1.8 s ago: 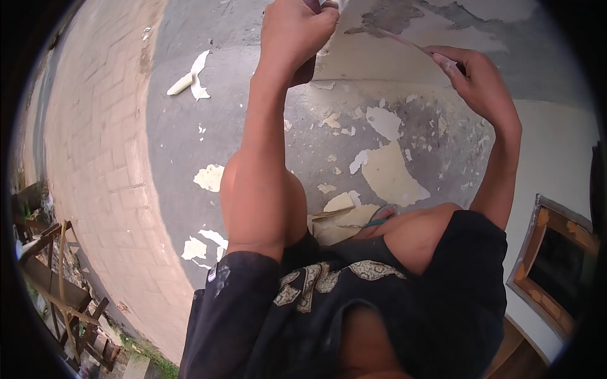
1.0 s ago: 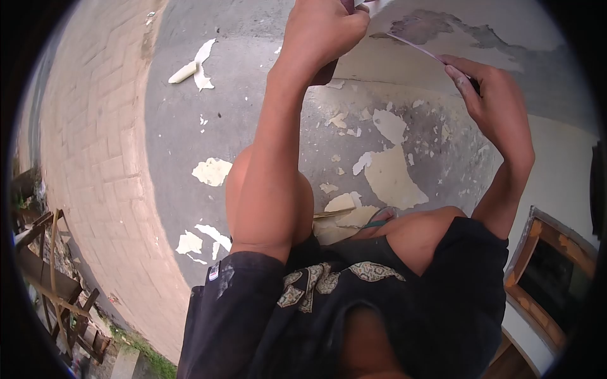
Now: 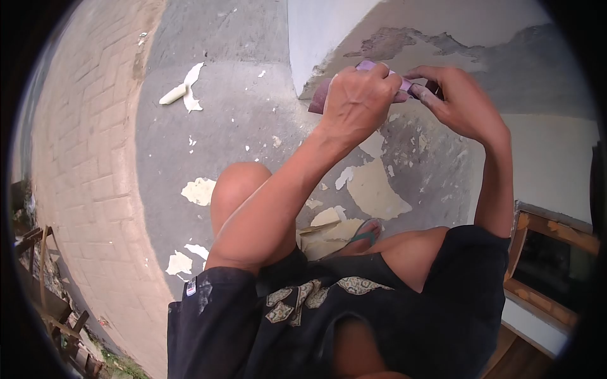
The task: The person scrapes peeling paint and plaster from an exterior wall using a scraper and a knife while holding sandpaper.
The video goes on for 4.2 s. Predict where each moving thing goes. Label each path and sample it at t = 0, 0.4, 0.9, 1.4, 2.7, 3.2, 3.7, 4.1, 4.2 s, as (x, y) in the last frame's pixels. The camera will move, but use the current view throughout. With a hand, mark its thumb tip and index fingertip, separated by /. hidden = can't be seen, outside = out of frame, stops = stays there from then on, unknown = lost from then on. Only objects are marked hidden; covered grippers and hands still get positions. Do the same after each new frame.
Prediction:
purple-bladed scraper with black handle: (403, 88) (413, 94) (388, 106) (411, 79) (358, 71) (391, 70) (383, 76) (379, 70) (378, 71)
rolled maroon sandpaper: (322, 97) (318, 96) (321, 92) (324, 95) (317, 74) (317, 80) (307, 70) (310, 79) (314, 79)
left hand: (393, 96)/(391, 87) (386, 104)/(385, 93) (382, 117)/(382, 105) (338, 62)/(335, 25) (333, 38)/(339, 23) (335, 43)/(342, 27) (330, 35)/(330, 17) (328, 50)/(336, 33) (329, 48)/(336, 34)
right hand: (423, 93)/(420, 86) (440, 109)/(440, 97) (387, 120)/(391, 86) (417, 91)/(415, 82) (373, 81)/(365, 78) (402, 82)/(397, 73) (386, 85)/(384, 80) (381, 80)/(380, 75) (379, 78)/(377, 73)

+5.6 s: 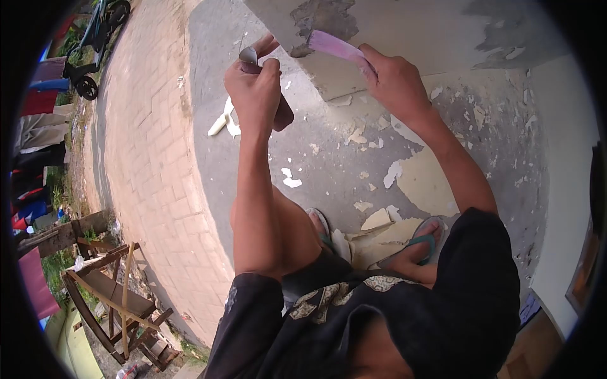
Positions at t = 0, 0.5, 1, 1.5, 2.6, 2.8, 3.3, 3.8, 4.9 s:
purple-bladed scraper with black handle: (351, 53) (357, 53) (358, 49) (338, 64) (321, 59) (321, 59) (316, 55) (320, 59) (316, 50)
rolled maroon sandpaper: (277, 102) (273, 101) (261, 106) (340, 139) (329, 113) (329, 113) (324, 112) (338, 112) (336, 102)
left hand: (270, 64)/(273, 37) (269, 62)/(272, 34) (258, 67)/(263, 52) (336, 80)/(344, 100) (298, 57)/(321, 70) (301, 61)/(322, 75) (300, 57)/(323, 74) (303, 58)/(332, 70) (302, 54)/(330, 65)
right hand: (361, 62)/(364, 57) (363, 65)/(367, 58) (373, 59)/(365, 45) (344, 82)/(331, 52) (316, 77)/(308, 52) (319, 80)/(311, 54) (318, 79)/(309, 50) (326, 84)/(315, 55) (327, 76)/(312, 43)

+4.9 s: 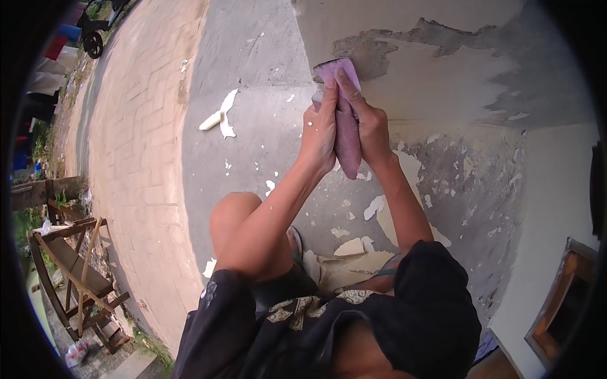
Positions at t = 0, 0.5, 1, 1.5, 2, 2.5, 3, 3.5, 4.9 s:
right hand: (344, 109)/(341, 75) (348, 117)/(345, 86) (343, 114)/(343, 83) (338, 114)/(340, 82) (342, 113)/(339, 84) (339, 117)/(342, 83) (343, 115)/(341, 83) (339, 112)/(338, 79) (331, 108)/(333, 77)

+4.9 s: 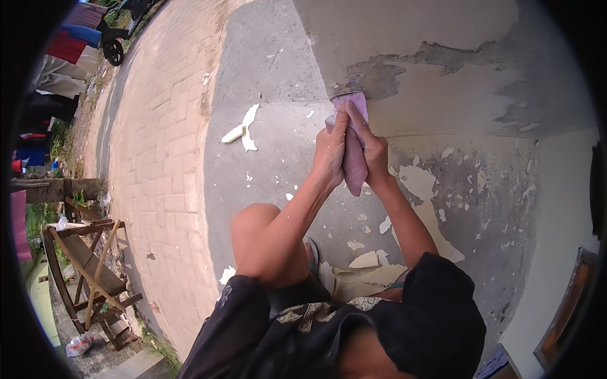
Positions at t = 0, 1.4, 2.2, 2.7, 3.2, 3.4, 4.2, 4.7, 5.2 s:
purple-bladed scraper with black handle: (353, 110) (352, 107) (351, 109) (351, 108) (348, 96) (346, 102) (340, 98) (347, 115) (345, 114)
rolled maroon sandpaper: (354, 160) (352, 157) (344, 159) (345, 158) (344, 146) (341, 153) (337, 150) (340, 160) (343, 157)
left hand: (339, 100)/(355, 117) (339, 101)/(358, 119) (338, 101)/(349, 120) (335, 100)/(350, 117) (334, 88)/(350, 107) (331, 88)/(348, 108) (327, 85)/(344, 106) (333, 108)/(345, 123) (333, 104)/(345, 118)
right hand: (347, 127)/(348, 98) (346, 132)/(347, 100) (346, 134)/(352, 100) (346, 136)/(350, 105) (340, 118)/(347, 85) (340, 126)/(343, 95) (332, 122)/(338, 91) (340, 136)/(343, 109) (339, 133)/(341, 106)

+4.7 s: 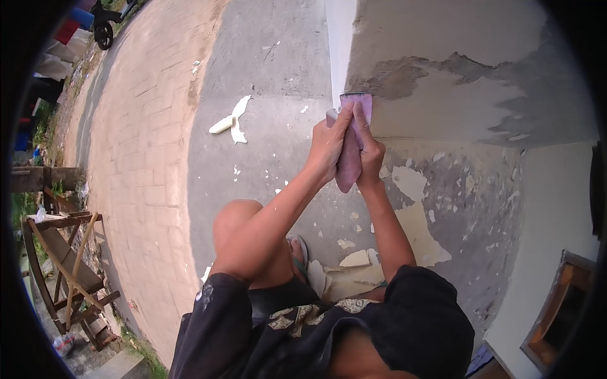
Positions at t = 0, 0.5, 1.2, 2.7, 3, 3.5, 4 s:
purple-bladed scraper with black handle: (358, 111) (357, 110) (353, 98) (356, 106) (358, 106) (359, 106) (360, 98)
left hand: (347, 103)/(354, 119) (349, 98)/(355, 115) (343, 88)/(352, 108) (345, 98)/(352, 120) (344, 99)/(353, 121) (347, 95)/(356, 114) (348, 84)/(357, 101)
right hand: (348, 132)/(356, 105) (348, 129)/(356, 101) (342, 119)/(353, 89) (344, 125)/(355, 97) (344, 126)/(353, 98) (346, 126)/(358, 95) (347, 114)/(359, 86)

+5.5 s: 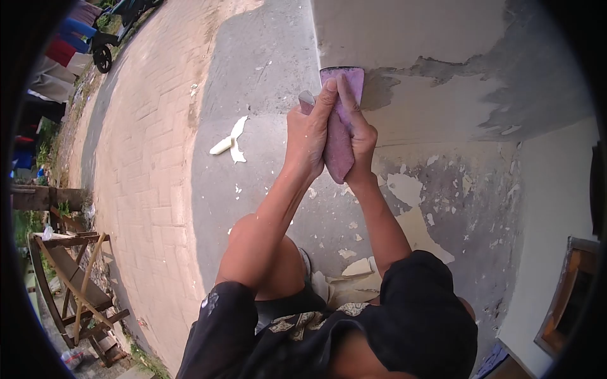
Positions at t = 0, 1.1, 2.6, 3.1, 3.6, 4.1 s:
purple-bladed scraper with black handle: (344, 91) (415, 160) (507, 113) (475, 91) (447, 109) (376, 162)
rolled maroon sandpaper: (338, 144) (308, 119) (381, 168) (355, 178) (353, 183) (316, 188)
left hand: (328, 78)/(337, 102) (345, 107)/(317, 113) (397, 168)/(393, 164) (396, 174)/(391, 169) (395, 182)/(390, 174) (342, 121)/(346, 158)
right hand: (326, 115)/(342, 77) (419, 173)/(410, 136) (524, 63)/(522, 112) (484, 54)/(493, 93) (432, 95)/(445, 109) (345, 167)/(350, 157)

